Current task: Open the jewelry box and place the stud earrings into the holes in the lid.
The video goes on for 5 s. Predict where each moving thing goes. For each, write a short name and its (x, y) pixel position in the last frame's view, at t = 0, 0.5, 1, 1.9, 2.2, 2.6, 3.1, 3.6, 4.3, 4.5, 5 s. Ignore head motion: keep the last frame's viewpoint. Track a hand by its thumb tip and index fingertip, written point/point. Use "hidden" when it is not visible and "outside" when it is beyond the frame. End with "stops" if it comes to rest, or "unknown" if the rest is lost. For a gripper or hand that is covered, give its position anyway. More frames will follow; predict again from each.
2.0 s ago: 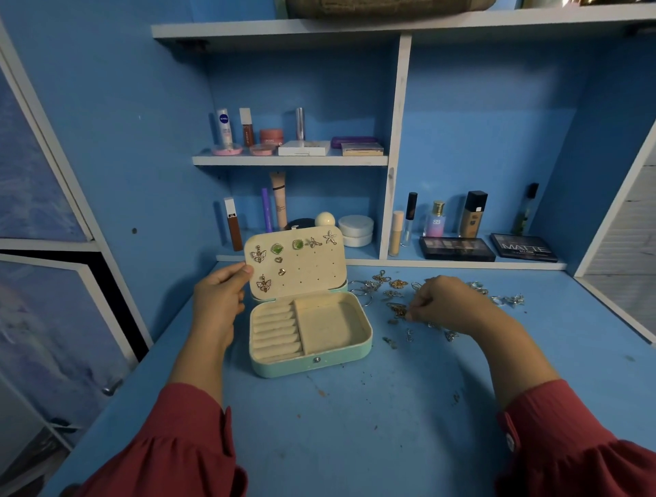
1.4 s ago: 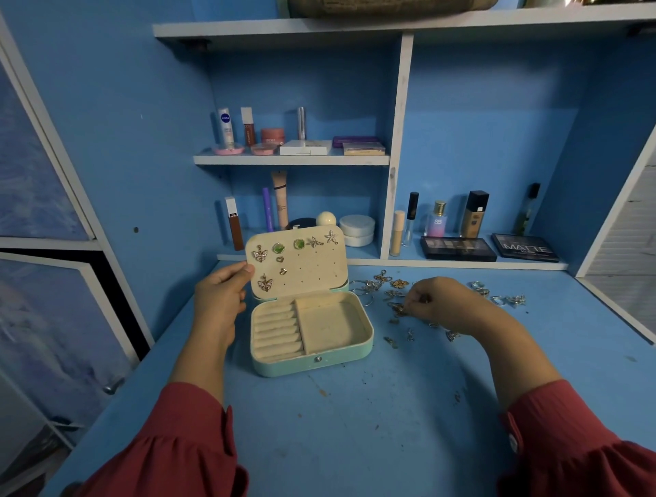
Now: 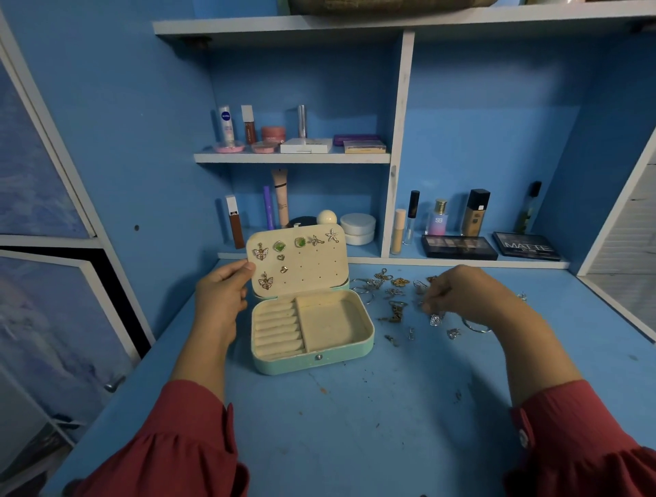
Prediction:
silver triangular stud earring: (436, 321) (407, 303) (341, 263) (336, 258) (337, 260) (341, 268) hidden hidden hidden hidden hidden
left hand: (252, 263)/(249, 257) (252, 267)/(250, 258) (253, 267)/(253, 256) (253, 267)/(252, 254) (254, 268)/(254, 256) (255, 278)/(259, 272) (246, 268)/(263, 264) (235, 252)/(250, 246) (388, 338)/(380, 341) (382, 354)/(385, 353) (381, 356)/(388, 354)
right hand: (422, 310)/(424, 307) (408, 306)/(413, 303) (342, 265)/(346, 257) (339, 250)/(347, 244) (342, 257)/(349, 251) (361, 243)/(353, 259) (360, 265)/(353, 269) (358, 262)/(349, 268) (357, 274)/(351, 280) (357, 275)/(352, 279) (357, 279)/(349, 289)

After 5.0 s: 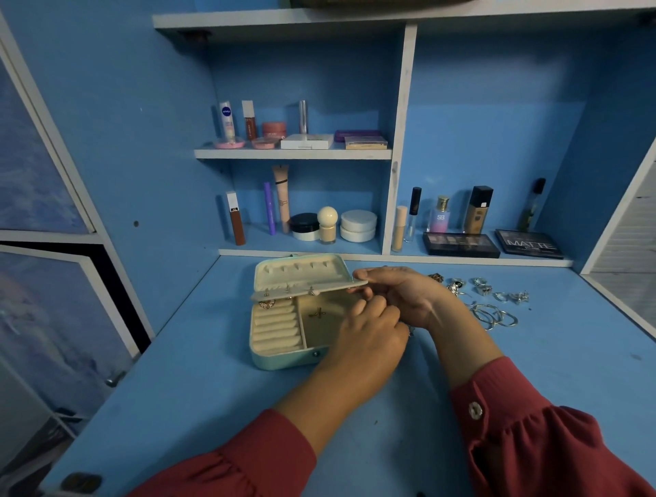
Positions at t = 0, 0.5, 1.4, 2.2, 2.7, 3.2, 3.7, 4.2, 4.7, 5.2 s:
left hand: (381, 354)/(387, 351) (380, 358)/(386, 355) (385, 346)/(385, 346) (347, 283)/(353, 289) (348, 286)/(353, 289) (346, 287)/(353, 296) (349, 286)/(353, 294) (347, 288)/(350, 294) (347, 285)/(348, 292) (290, 274)/(294, 276)
right hand: (357, 276)/(349, 286) (358, 287)/(354, 282) (359, 290)/(354, 283) (359, 301)/(359, 282) stops

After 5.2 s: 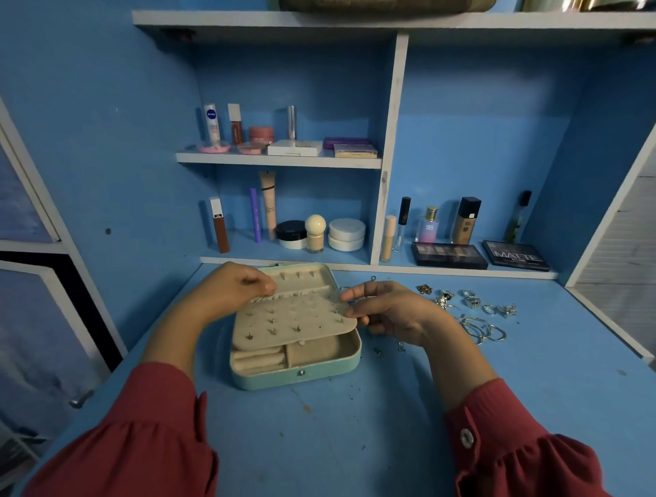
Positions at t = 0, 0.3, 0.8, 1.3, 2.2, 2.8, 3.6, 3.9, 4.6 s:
left hand: (275, 285)/(279, 288) (295, 291)/(299, 298) (262, 289)/(278, 302) (254, 291)/(275, 304) (281, 298)/(270, 297) (300, 297)/(313, 292) (295, 289)/(299, 292) (265, 274)/(266, 274) (224, 267)/(228, 267)
right hand: (346, 317)/(342, 302) (346, 317)/(342, 303) (345, 316)/(341, 302) (346, 316)/(340, 303) (345, 317)/(340, 302) (345, 317)/(341, 302) (345, 310)/(339, 302) (343, 294)/(336, 288) (329, 275)/(327, 251)

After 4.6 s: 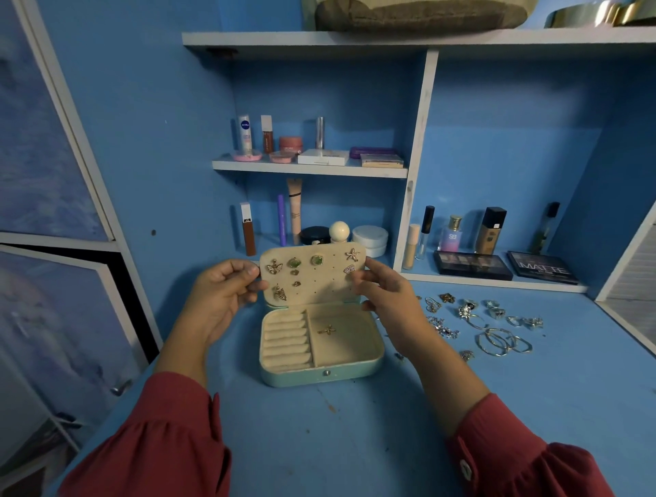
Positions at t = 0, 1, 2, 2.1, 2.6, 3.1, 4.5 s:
gold bow-shaped stud earring: (327, 330) (336, 291) (334, 262) (335, 264) (335, 261) (335, 260) (340, 266)
right hand: (354, 280)/(353, 257) (338, 289)/(336, 290) (342, 262)/(334, 256) (341, 263)/(334, 258) (344, 264)/(337, 260) (339, 260)/(337, 257) (354, 244)/(351, 255)

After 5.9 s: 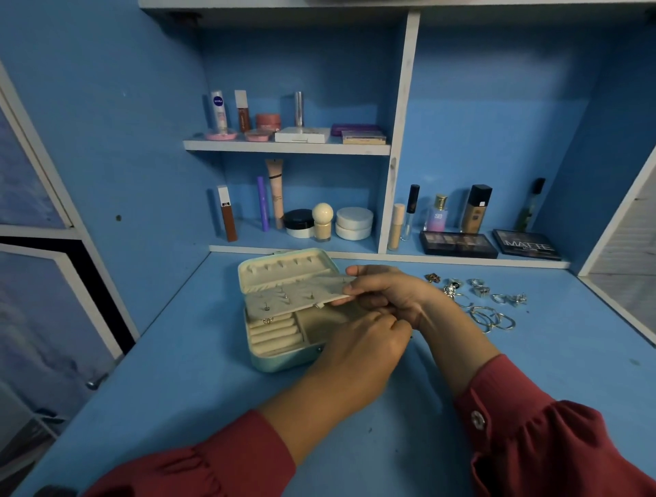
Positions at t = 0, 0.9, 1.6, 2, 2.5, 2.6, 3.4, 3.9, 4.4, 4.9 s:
left hand: (375, 373)/(393, 356) (371, 376)/(388, 365) (375, 394)/(389, 370) (372, 373)/(385, 353) (311, 262)/(310, 257) (316, 267)/(314, 261) (330, 274)/(332, 270) (332, 278)/(336, 274) (326, 272)/(335, 271) (333, 284)/(335, 294)

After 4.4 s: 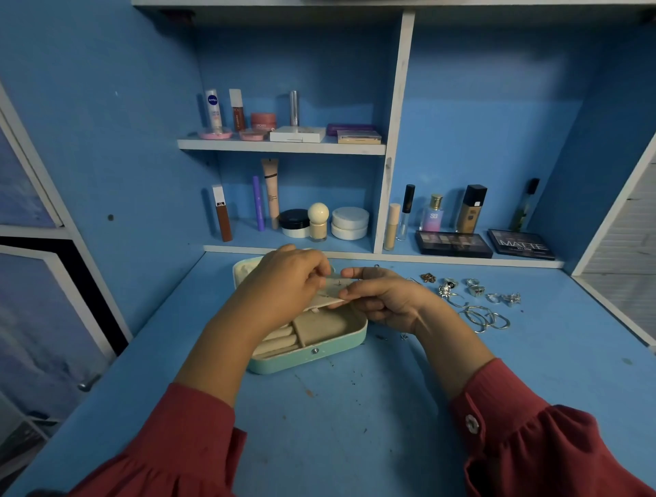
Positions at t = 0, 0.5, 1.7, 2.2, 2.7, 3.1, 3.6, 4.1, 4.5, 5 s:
silver triangular stud earring: hidden hidden hidden hidden (445, 334) (445, 334) (445, 334) (442, 335) (399, 301) (344, 274)
left hand: (321, 272)/(330, 271) (328, 285)/(330, 294) (249, 274)/(262, 270) (242, 306)/(257, 290) (243, 287)/(251, 280) (243, 279)/(252, 273) stops
right hand: (341, 298)/(344, 276) (341, 298)/(343, 275) (358, 266)/(348, 268) (369, 258)/(348, 258) (377, 277)/(375, 281) (402, 303)/(398, 303) (405, 332)/(402, 327) (436, 337)/(443, 329) (402, 300)/(401, 297) (346, 275)/(345, 277)

